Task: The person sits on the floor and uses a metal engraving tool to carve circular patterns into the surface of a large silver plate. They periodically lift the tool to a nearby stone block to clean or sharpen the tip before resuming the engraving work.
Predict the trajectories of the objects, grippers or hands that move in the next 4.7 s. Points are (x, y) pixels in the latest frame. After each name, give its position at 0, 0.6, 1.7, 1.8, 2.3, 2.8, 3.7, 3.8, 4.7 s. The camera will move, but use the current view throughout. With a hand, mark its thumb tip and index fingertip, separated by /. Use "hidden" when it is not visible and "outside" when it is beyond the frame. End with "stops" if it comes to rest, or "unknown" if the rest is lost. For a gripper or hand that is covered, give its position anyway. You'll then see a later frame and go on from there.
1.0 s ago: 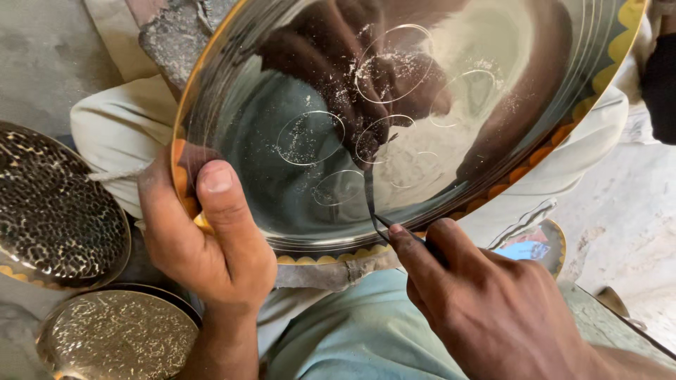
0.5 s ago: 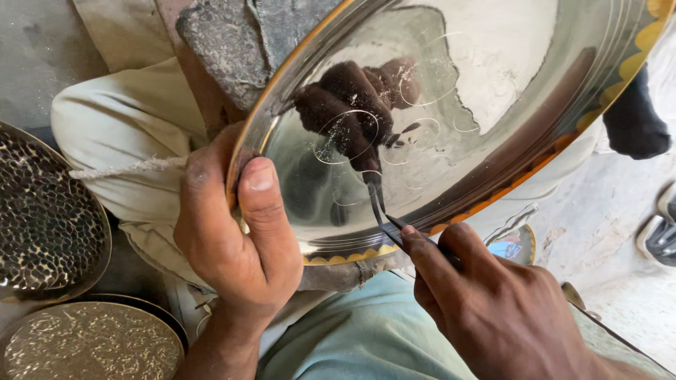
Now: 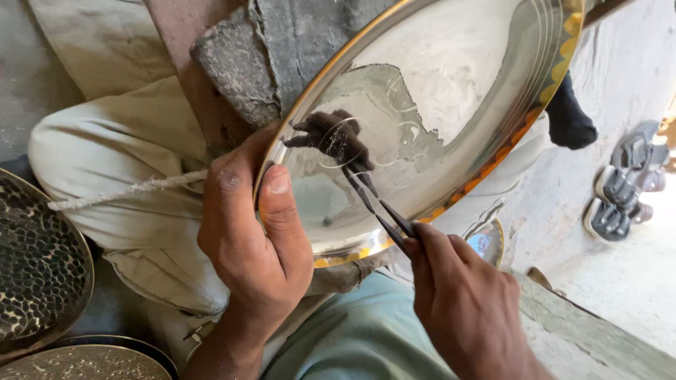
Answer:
large silver plate with gold scalloped rim: (423, 111) (429, 111) (419, 114) (415, 114) (411, 116) (411, 116) (443, 124) (441, 121) (412, 116)
dark metal engraving divider: (407, 234) (415, 236) (405, 241) (403, 241) (404, 241) (403, 240) (402, 237) (399, 231) (419, 241)
left hand: (277, 168)/(270, 141) (283, 170)/(279, 131) (270, 187)/(265, 153) (268, 188)/(264, 155) (268, 191)/(261, 157) (270, 191)/(262, 156) (289, 186)/(281, 150) (290, 186)/(282, 146) (276, 184)/(267, 154)
right hand: (405, 243)/(418, 223) (445, 254)/(437, 230) (409, 269)/(413, 234) (407, 270)/(413, 236) (407, 269)/(412, 236) (403, 270)/(410, 233) (402, 266)/(418, 272) (409, 255)/(425, 264) (421, 264)/(409, 222)

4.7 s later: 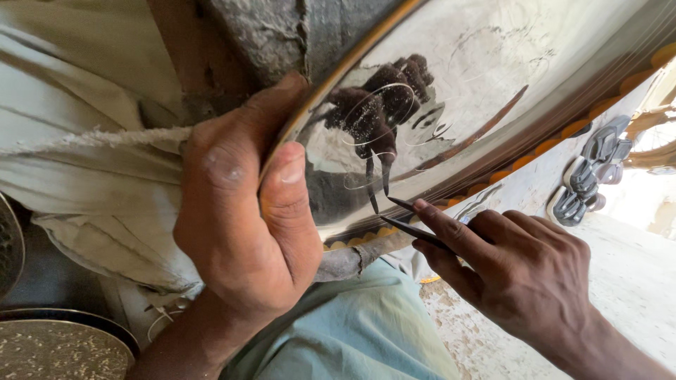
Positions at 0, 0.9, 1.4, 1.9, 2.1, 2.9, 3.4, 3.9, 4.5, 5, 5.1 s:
large silver plate with gold scalloped rim: (465, 79) (447, 81) (440, 103) (466, 80) (448, 81) (431, 67) stops
dark metal engraving divider: (428, 227) (425, 228) (407, 200) (492, 221) (471, 218) (501, 324) (427, 190) (446, 193) (469, 207) (457, 230) (440, 223)
flat wooden mallet stick: hidden hidden hidden hidden hidden hidden hidden (511, 163) (469, 195) (406, 264) (406, 264)
left hand: (287, 156)/(274, 111) (285, 157)/(274, 118) (278, 170)/(271, 124) (343, 80)/(328, 40) (290, 200)/(256, 185) (483, 303)/(510, 283) (433, 208)/(446, 159) (435, 207)/(469, 169) (441, 220)/(487, 189) (430, 243)/(452, 206) (395, 252)/(406, 220)
right hand: (426, 252)/(419, 205) (434, 254)/(411, 204) (434, 238)/(442, 240) (476, 239)/(493, 205) (468, 235)/(471, 216) (464, 312)/(495, 283) (404, 173)/(403, 135) (488, 222)/(522, 188) (458, 227)/(487, 201) (464, 254)/(462, 191) (459, 248)/(452, 201)

